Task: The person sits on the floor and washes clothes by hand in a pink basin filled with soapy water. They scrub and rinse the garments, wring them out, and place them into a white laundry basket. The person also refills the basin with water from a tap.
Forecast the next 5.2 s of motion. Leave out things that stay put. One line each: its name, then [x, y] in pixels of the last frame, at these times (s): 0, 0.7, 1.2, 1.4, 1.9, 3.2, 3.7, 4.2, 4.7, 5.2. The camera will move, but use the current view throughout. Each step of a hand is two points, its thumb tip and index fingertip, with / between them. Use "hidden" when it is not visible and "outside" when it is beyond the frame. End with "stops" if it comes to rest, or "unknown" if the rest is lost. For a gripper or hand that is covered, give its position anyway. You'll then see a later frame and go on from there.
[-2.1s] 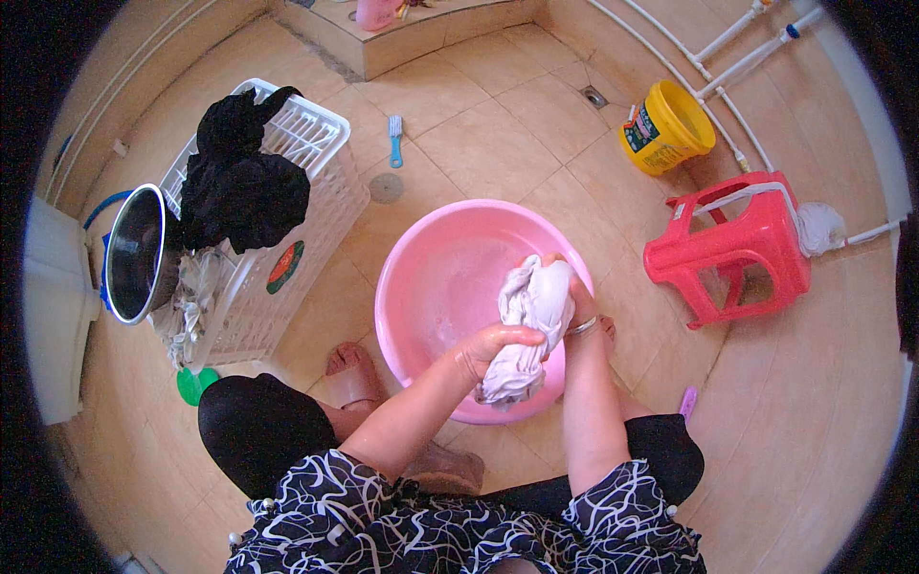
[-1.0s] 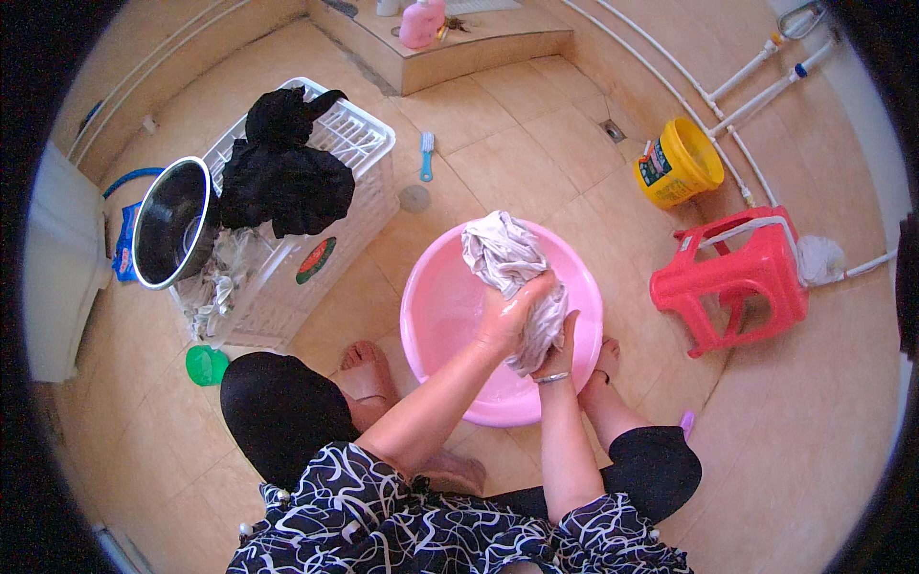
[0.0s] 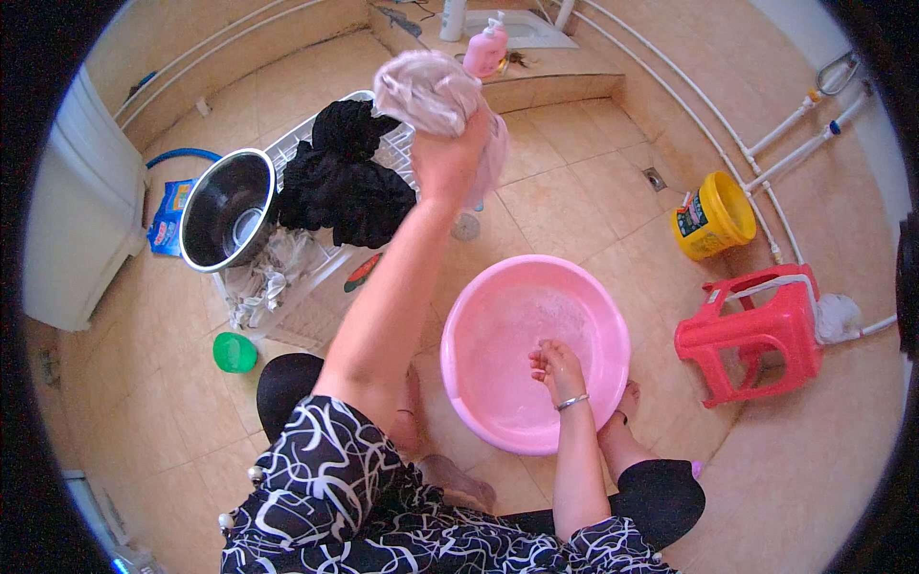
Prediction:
pale pink garment: [442, 109] [414, 150] stops
grey-white patterned garment: [269, 280] [269, 280] [285, 261] [298, 269] [550, 318] [528, 357] [511, 374] [505, 350] [507, 359] [530, 348]
left hand: [484, 114]/[464, 109] [350, 181]/[338, 172] [296, 281]/[283, 253] [307, 243]/[297, 221] [574, 276]/[569, 265] [525, 355]/[528, 355] [489, 388]/[490, 377] [501, 346]/[511, 350] [481, 341]/[478, 340] [526, 356]/[533, 349]
right hand: [546, 344]/[541, 343] [525, 366]/[525, 369] [518, 378]/[518, 380] [516, 381]/[516, 383] [561, 329]/[529, 318] [531, 356]/[535, 357] [521, 380]/[532, 366] [483, 359]/[493, 350] [519, 390]/[524, 372] [533, 361]/[534, 337]

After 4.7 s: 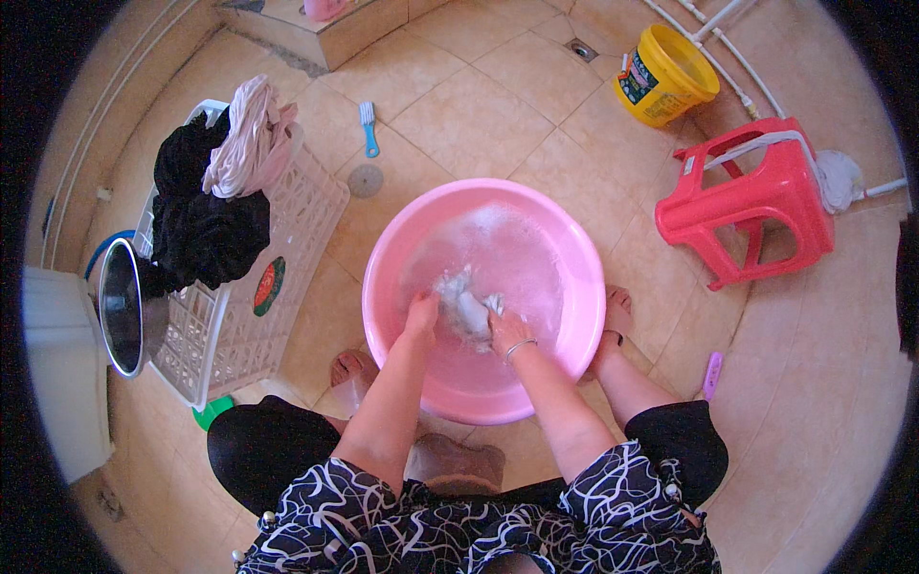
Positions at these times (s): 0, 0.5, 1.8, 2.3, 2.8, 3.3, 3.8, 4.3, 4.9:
grey-white patterned garment: [465, 309] [463, 314] [481, 315] [485, 271] [466, 276] [461, 284] [477, 303] [445, 317] [474, 330]
left hand: [434, 293]/[434, 291] [476, 309]/[484, 297] [454, 328]/[454, 315] [418, 206]/[426, 212] [460, 303]/[449, 311] [473, 293]/[477, 305] [492, 349]/[485, 345] [440, 288]/[457, 288] [458, 303]/[464, 312]
right hand: [494, 334]/[494, 311] [472, 328]/[468, 294] [515, 345]/[519, 337] [564, 285]/[562, 278] [503, 323]/[509, 306] [456, 308]/[469, 315] [499, 326]/[505, 316] [439, 335]/[447, 323] [473, 352]/[472, 339]

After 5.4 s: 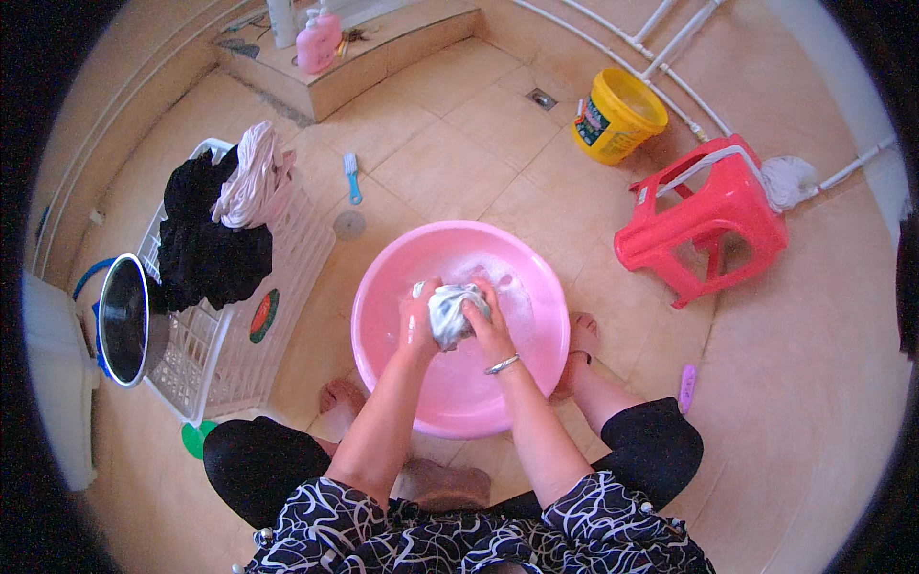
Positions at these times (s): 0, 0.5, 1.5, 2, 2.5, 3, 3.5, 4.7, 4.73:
grey-white patterned garment: [454, 313] [484, 332] [186, 333] stops
left hand: [438, 280]/[452, 286] [508, 309]/[490, 305] [176, 324]/[174, 319] [316, 246]/[312, 237] [421, 211]/[414, 211] [404, 271]/[401, 277] [402, 308]/[397, 326] [483, 191]/[479, 214] [514, 174]/[510, 196]
right hand: [467, 305]/[477, 283] [504, 297]/[476, 291] [498, 307]/[500, 304] [623, 284]/[624, 286] [572, 206]/[570, 211] [639, 313]/[642, 320] [739, 463]/[736, 471] [757, 65]/[753, 69] [756, 53]/[751, 55]

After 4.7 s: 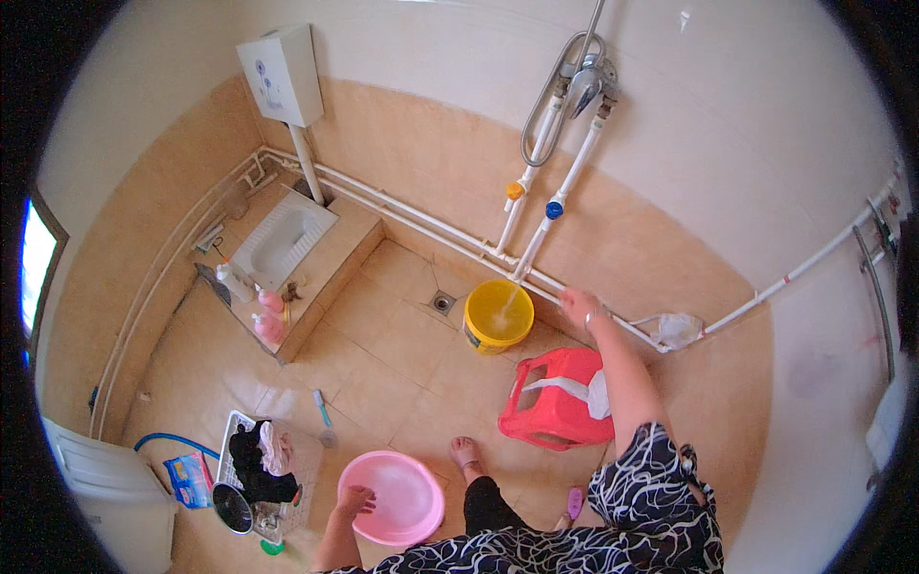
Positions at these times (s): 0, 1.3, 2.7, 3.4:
white garment with long strap: [597, 393] [605, 389] [379, 517] [390, 504]
left hand: [376, 491]/[378, 495] [433, 468]/[432, 474] outside outside
right hand: [570, 300]/[569, 298] [605, 389]/[626, 385] [395, 524]/[397, 503] [412, 512]/[412, 494]

